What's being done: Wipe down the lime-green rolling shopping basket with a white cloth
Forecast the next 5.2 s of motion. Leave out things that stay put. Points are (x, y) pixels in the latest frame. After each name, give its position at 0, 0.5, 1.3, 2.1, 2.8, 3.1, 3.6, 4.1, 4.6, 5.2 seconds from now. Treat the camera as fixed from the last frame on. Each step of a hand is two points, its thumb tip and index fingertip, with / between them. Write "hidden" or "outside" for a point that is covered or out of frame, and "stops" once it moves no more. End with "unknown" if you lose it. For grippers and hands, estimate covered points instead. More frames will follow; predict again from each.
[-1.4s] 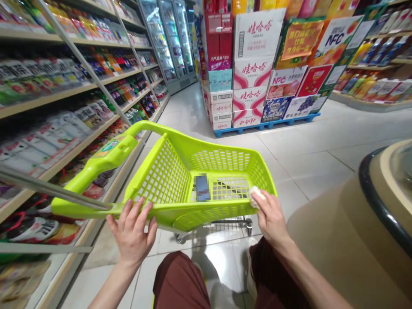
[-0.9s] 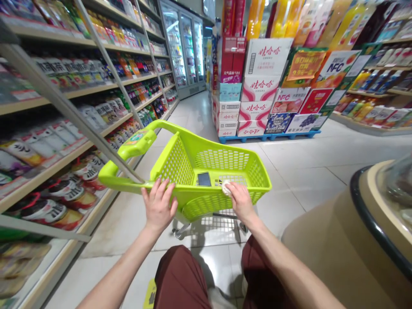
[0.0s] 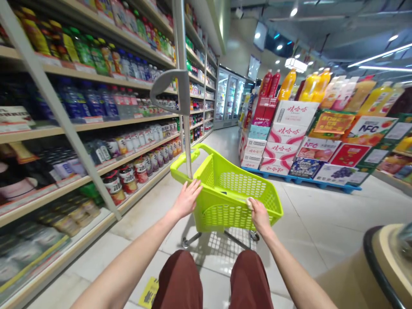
white cloth: (250, 203) (177, 138) (182, 225) (189, 211) (202, 187) (212, 211) (225, 211) (234, 234) (246, 236) (243, 232)
left hand: (192, 199)/(202, 186) (170, 207)/(173, 189) (187, 222)/(189, 221) (186, 226)/(186, 222) (192, 226)/(192, 221) (200, 232)/(201, 227) (214, 235)/(213, 228) (235, 228)/(234, 221) (240, 249)/(245, 237) (245, 236)/(246, 241)
right hand: (253, 208)/(247, 198) (182, 154)/(172, 148) (182, 239)/(181, 215) (191, 219)/(187, 217) (204, 204)/(196, 197) (212, 223)/(206, 218) (226, 225)/(220, 218) (238, 227)/(235, 216) (250, 235)/(246, 228) (235, 250)/(238, 230)

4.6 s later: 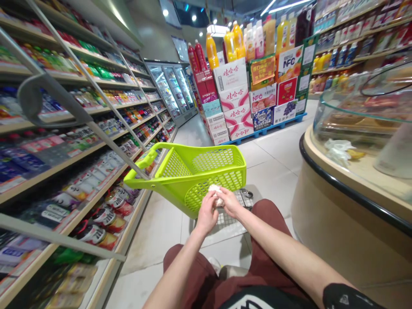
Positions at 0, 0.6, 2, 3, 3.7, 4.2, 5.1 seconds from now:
white cloth: (216, 194) (215, 193) (213, 170) (191, 179) (184, 188) (155, 192) (171, 177)
left hand: (216, 207)/(216, 195) (216, 195)/(220, 197) (207, 203)/(202, 191) (193, 207)/(188, 194) (181, 211)/(177, 196) (167, 217)/(162, 204) (171, 208)/(166, 194)
right hand: (217, 191)/(214, 188) (215, 210)/(210, 194) (217, 183)/(210, 178) (197, 190)/(190, 188) (187, 198)/(180, 196) (160, 203)/(155, 202) (179, 187)/(171, 184)

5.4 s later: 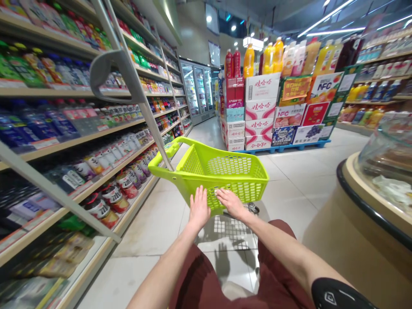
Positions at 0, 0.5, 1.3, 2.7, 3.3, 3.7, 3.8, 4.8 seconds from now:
white cloth: (218, 191) (229, 188) (258, 175) (246, 176) (224, 182) (211, 181) (209, 180) (125, 123)
left hand: (205, 207)/(205, 189) (221, 204)/(222, 187) (237, 203)/(240, 187) (202, 189)/(204, 175) (189, 201)/(192, 181) (176, 200)/(182, 183) (168, 197)/(172, 181) (161, 194)/(160, 175)
right hand: (222, 198)/(215, 194) (234, 196)/(227, 190) (263, 187)/(257, 178) (250, 182)/(242, 175) (228, 187)/(220, 180) (214, 184)/(207, 178) (212, 184)/(204, 177) (143, 144)/(128, 136)

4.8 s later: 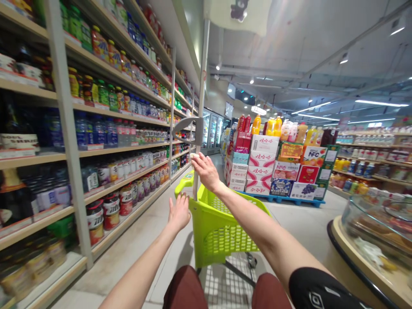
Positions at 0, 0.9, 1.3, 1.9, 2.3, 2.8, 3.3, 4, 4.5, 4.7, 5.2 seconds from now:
white cloth: (192, 157) (192, 188) (191, 172) (192, 176) (191, 178) (192, 211) (197, 215) (207, 205) (222, 206) (236, 212) (248, 215)
left hand: (187, 212)/(189, 196) (186, 213)/(189, 197) (187, 213)/(190, 197) (187, 212)/(189, 196) (186, 213)/(188, 196) (187, 215)/(189, 197) (192, 220)/(195, 202) (199, 223)/(203, 205) (213, 223)/(217, 209) (216, 224)/(219, 209) (225, 227)/(228, 213)
right hand: (198, 171)/(190, 164) (196, 195)/(189, 191) (195, 183)/(188, 179) (197, 185)/(189, 181) (197, 190)/(188, 185) (195, 224)/(190, 220) (200, 226)/(194, 222) (213, 213)/(208, 204) (224, 217)/(220, 208) (239, 219)/(234, 211) (250, 220)/(245, 214)

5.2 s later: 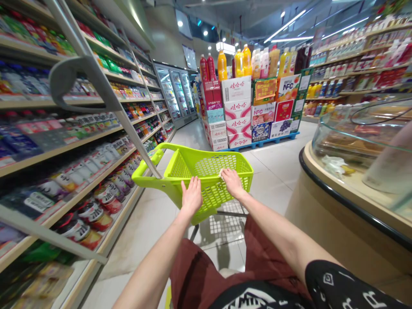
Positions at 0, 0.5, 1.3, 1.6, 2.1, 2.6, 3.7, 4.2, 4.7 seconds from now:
white cloth: (222, 173) (230, 172) (250, 171) (233, 174) (233, 176) (232, 174) (199, 177) (162, 184) (126, 156)
left hand: (199, 195)/(200, 180) (200, 194)/(202, 179) (215, 193)/(216, 178) (227, 192)/(227, 178) (217, 193)/(217, 178) (202, 193)/(201, 178) (177, 197)/(176, 180) (159, 197)/(155, 180) (146, 198)/(139, 181)
right hand: (225, 178)/(220, 173) (234, 176)/(229, 172) (253, 175)/(248, 170) (238, 181)/(231, 175) (238, 181)/(231, 174) (235, 179)/(228, 172) (207, 185)/(197, 178) (168, 186)/(157, 180) (140, 166)/(127, 165)

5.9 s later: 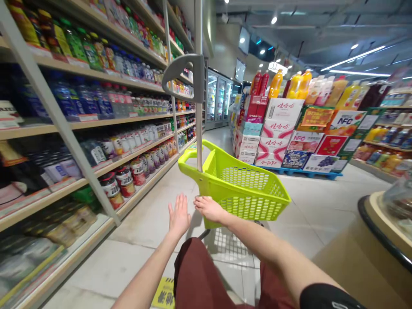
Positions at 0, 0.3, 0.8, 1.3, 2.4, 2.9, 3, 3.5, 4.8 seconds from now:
white cloth: (196, 203) (196, 188) (202, 183) (215, 180) (248, 195) (263, 204) (269, 197) (284, 199) (272, 197)
left hand: (187, 213)/(186, 196) (189, 209)/(187, 192) (197, 208)/(195, 192) (207, 205)/(207, 188) (234, 214)/(240, 198) (251, 218)/(258, 203) (253, 216)/(260, 202) (265, 217)/(272, 204) (256, 217)/(262, 203)
right hand: (197, 208)/(194, 206) (201, 201)/(196, 198) (208, 196)/(201, 192) (221, 192)/(214, 186) (254, 207)/(247, 201) (267, 215)/(261, 208) (273, 210)/(266, 203) (289, 212)/(282, 204) (273, 208)/(266, 199)

